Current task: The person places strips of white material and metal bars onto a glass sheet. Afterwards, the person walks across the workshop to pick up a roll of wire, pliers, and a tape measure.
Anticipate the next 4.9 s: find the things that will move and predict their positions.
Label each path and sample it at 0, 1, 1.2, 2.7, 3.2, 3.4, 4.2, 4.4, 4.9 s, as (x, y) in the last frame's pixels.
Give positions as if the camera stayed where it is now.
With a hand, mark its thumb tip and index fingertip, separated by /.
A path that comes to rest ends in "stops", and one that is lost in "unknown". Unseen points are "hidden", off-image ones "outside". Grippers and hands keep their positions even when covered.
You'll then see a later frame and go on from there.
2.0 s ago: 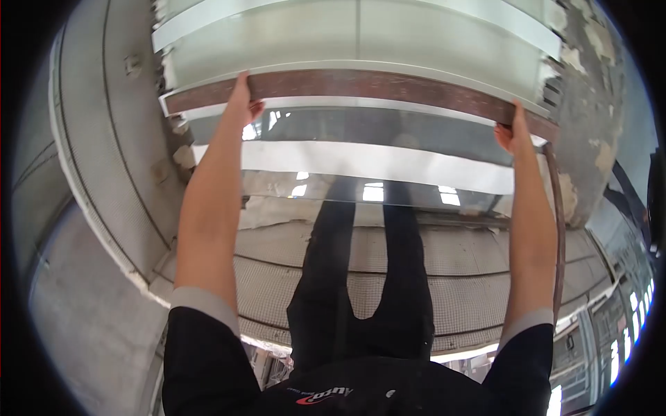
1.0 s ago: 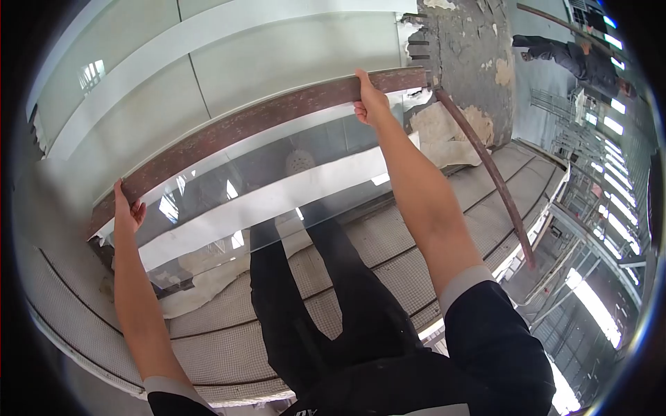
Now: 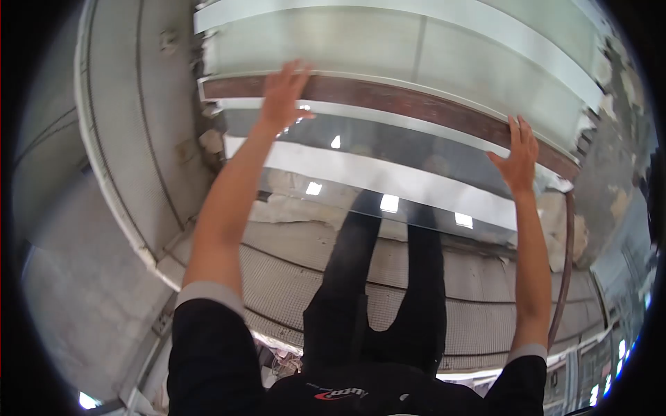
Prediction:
rusty brown metal bar: (401, 100) (415, 105) (436, 112) (352, 94) stops
left hand: (312, 112)/(311, 65) (311, 103)/(311, 72) (313, 105)/(317, 71) (226, 322)/(235, 311) (238, 306)/(246, 307) (216, 298)/(226, 296) (148, 245)/(156, 245) (127, 209)/(135, 209) (80, 114)/(88, 112)
right hand: (498, 151)/(513, 117) (495, 140)/(498, 118) (496, 142)/(502, 122) (467, 276)/(471, 276) (278, 226)/(298, 214) (240, 234)/(260, 227) (168, 195)/(176, 205) (142, 166)/(150, 173) (107, 130)/(118, 131)

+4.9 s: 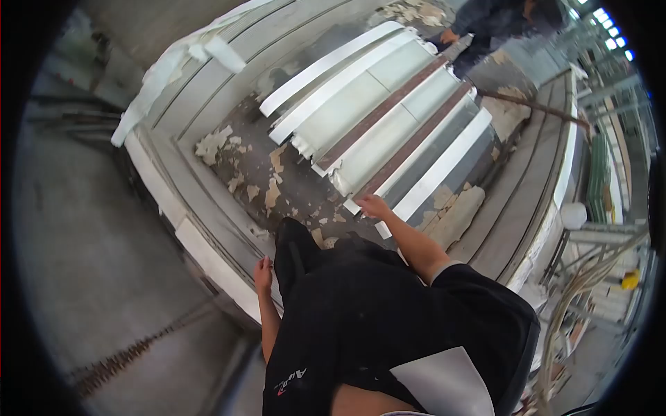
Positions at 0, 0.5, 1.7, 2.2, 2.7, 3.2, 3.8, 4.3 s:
rusty brown metal bar: (387, 105) (387, 105) (366, 123) (383, 106) stops
left hand: (266, 257)/(268, 260) (238, 197)/(241, 204) (269, 180)/(258, 162) (267, 178)/(259, 163) (272, 175)/(263, 159) (272, 170)/(262, 157) (278, 111)/(276, 118) (244, 130)/(244, 137)
right hand: (356, 203)/(359, 206) (360, 207)/(360, 219) (325, 150)/(340, 159) (325, 150)/(333, 156) (323, 153)/(333, 156) (321, 154)/(335, 164) (349, 196)/(348, 204) (415, 81)/(411, 87)

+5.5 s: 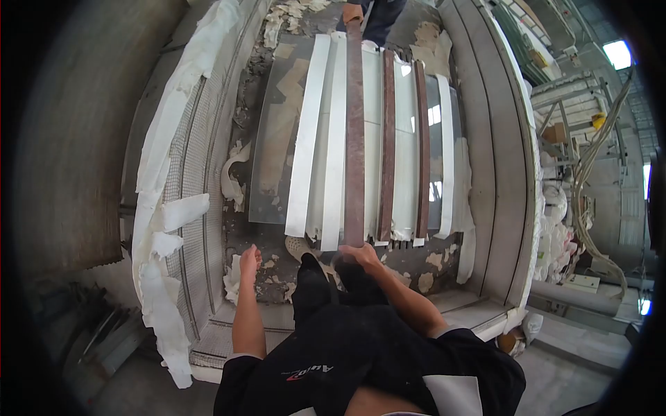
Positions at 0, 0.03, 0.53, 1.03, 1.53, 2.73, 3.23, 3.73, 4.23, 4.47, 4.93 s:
rusty brown metal bar: (355, 135) (354, 135) (346, 149) (335, 171) (334, 175) (336, 135) stops
left hand: (255, 247)/(259, 252) (254, 242)/(258, 247) (278, 280)/(278, 284) (273, 276)/(275, 278) (274, 276)/(275, 280) (277, 264)/(277, 268) (285, 252)/(285, 257) (322, 272)/(318, 276) (318, 275)/(312, 275) (329, 262)/(330, 270) (303, 265)/(305, 270)
right hand: (344, 247)/(347, 247) (342, 249)/(347, 249) (334, 227)/(346, 229) (326, 229)/(337, 230) (324, 229)/(339, 227) (332, 280)/(331, 278) (378, 261)/(375, 264) (412, 249)/(408, 252) (417, 275)/(414, 275) (416, 267)/(413, 268) (403, 271)/(399, 272)

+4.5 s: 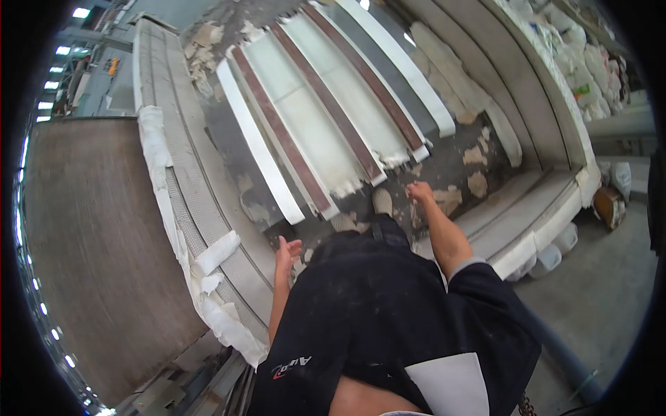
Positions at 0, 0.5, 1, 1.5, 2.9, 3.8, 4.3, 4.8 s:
left hand: (283, 237)/(299, 241) (289, 246)/(296, 249) (284, 230)/(288, 233) (326, 206)/(327, 211) (493, 85)/(487, 89) (488, 92)/(484, 99) (435, 35)/(442, 46) outside
right hand: (409, 187)/(408, 189) (377, 203)/(377, 206) (411, 225)/(412, 235) (448, 215)/(445, 216) (557, 136)/(555, 138) (539, 70)/(534, 73) (475, 1)/(475, 5) outside

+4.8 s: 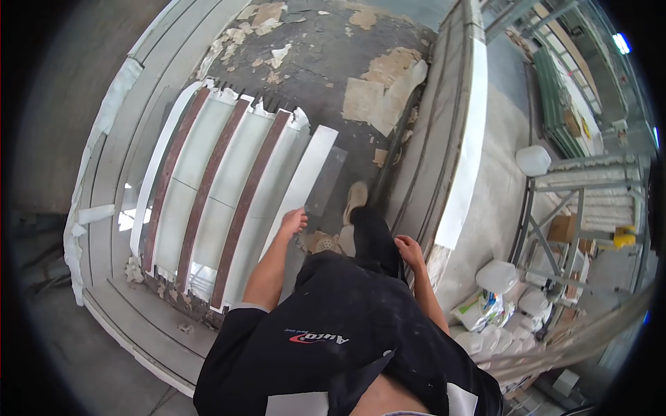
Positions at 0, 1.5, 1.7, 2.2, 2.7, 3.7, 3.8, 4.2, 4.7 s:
left hand: (303, 209)/(304, 213) (329, 3)/(330, 8) outside outside outside outside outside outside outside
right hand: (396, 240)/(397, 239) (419, 20)/(417, 24) (413, 19)/(412, 23) outside outside outside outside outside outside

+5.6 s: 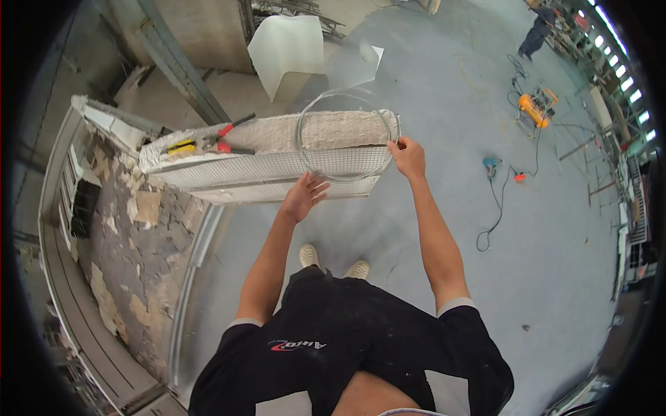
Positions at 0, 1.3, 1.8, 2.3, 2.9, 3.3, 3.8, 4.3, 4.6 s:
coil of silver wire: (349, 133) (422, 269) (487, 313) (503, 355) (567, 305) (573, 327) (589, 333) (576, 308) (562, 312)
left hand: (306, 172)/(321, 176) (359, 229)/(357, 231) (497, 301)/(488, 299) (518, 347)/(514, 345) (575, 301)/(572, 300) (581, 325)/(579, 326) (595, 333)/(594, 330) (579, 320)/(577, 317) (571, 317)/(570, 316)
right hand: (390, 144)/(396, 147) (427, 274)/(422, 280) (502, 319)/(495, 321) (519, 362)/(513, 362) (574, 307)/(573, 306) (577, 331)/(576, 329) (594, 335)/(594, 334) (565, 341)/(562, 342) (546, 335)/(543, 337)

